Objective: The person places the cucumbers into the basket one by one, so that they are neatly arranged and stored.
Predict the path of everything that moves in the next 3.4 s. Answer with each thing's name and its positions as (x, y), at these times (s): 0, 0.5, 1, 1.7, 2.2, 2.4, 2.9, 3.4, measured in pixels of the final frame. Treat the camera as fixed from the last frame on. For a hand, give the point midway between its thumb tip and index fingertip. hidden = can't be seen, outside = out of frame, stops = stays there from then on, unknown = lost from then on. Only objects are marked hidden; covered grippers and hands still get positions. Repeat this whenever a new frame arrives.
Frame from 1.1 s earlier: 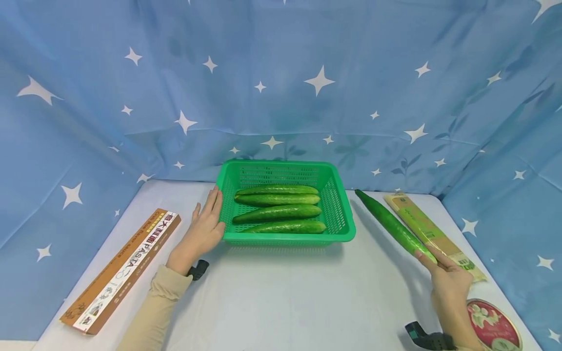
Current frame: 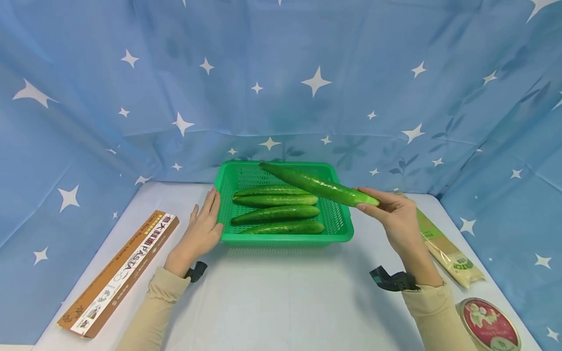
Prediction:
long green cucumber: (319, 186) (287, 216) (283, 227) (281, 229) stops
right hand: (365, 197) (329, 213) (319, 225) (316, 229) (315, 232) (313, 230) (312, 220) (341, 197)

